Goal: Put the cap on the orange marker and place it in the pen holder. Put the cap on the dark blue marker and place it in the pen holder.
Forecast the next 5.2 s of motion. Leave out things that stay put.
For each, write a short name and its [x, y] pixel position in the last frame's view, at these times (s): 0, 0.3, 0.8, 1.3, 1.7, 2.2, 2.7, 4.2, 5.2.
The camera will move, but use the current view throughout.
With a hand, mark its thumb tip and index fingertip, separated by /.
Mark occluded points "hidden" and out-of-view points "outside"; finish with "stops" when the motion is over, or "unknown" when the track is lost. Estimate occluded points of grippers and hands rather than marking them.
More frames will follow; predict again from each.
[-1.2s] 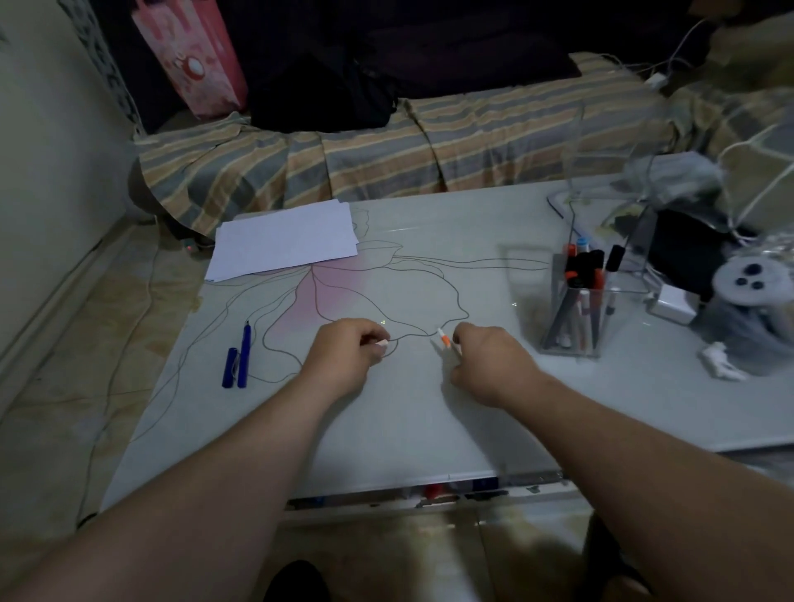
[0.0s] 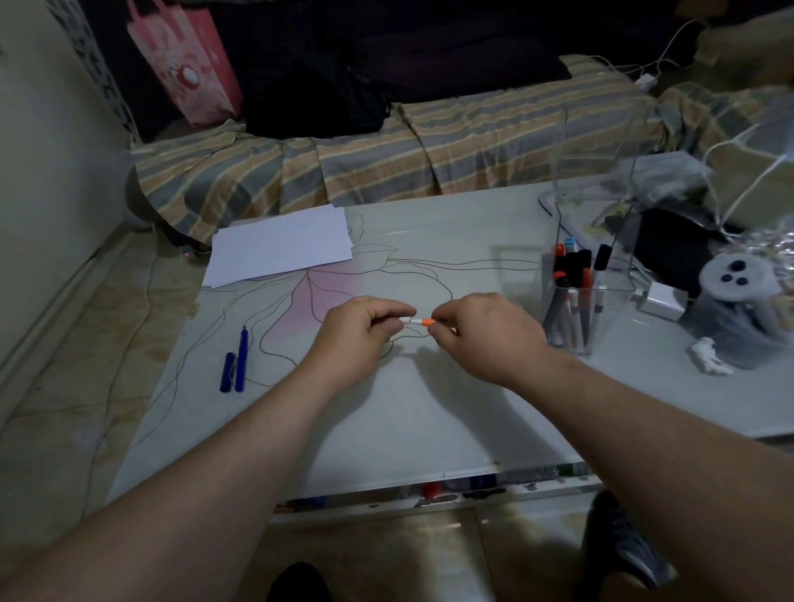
orange marker with white barrel: [432, 323] [426, 307] [407, 295] [548, 255] hidden hidden hidden hidden hidden
small white marker cap: [407, 320] [403, 302] [401, 286] [546, 211] hidden hidden hidden hidden hidden
dark blue marker: [241, 360] [241, 360] [241, 360] [241, 360] [241, 360] [241, 360] [243, 346] [409, 321] [390, 324]
dark blue marker cap: [227, 372] [227, 372] [227, 372] [227, 372] [227, 372] [227, 372] hidden [336, 329] [350, 310]
left hand: [397, 319]/[411, 307] [393, 288]/[406, 303] [391, 272]/[410, 281] [524, 276]/[532, 238] [565, 326]/[570, 294] [450, 318]/[463, 300] [253, 369]/[256, 359] [330, 328]/[336, 311] [339, 301]/[335, 301]
right hand: [432, 316]/[444, 331] [423, 304]/[432, 311] [411, 287]/[418, 309] [544, 241]/[538, 243] [621, 268]/[616, 247] [486, 293]/[464, 279] [356, 368]/[334, 356] [425, 326]/[414, 321] [395, 318]/[387, 322]

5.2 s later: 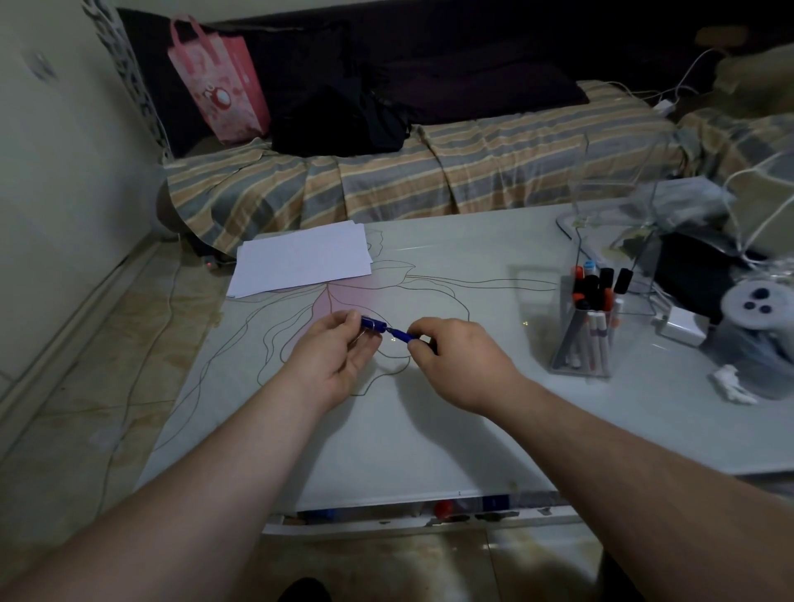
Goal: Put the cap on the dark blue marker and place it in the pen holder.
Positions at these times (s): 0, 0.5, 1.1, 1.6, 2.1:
dark blue marker: [412, 340] [407, 305] [577, 262] [650, 305] [631, 335]
dark blue marker cap: [372, 325] [379, 281] [556, 229] [658, 261] [634, 295]
left hand: [361, 316]/[357, 316] [388, 280]/[380, 268] [550, 269]/[547, 228] [562, 308]/[582, 276] [593, 344]/[611, 299]
right hand: [416, 334]/[407, 338] [399, 305]/[404, 311] [551, 269]/[547, 248] [629, 292]/[646, 237] [629, 302]/[618, 285]

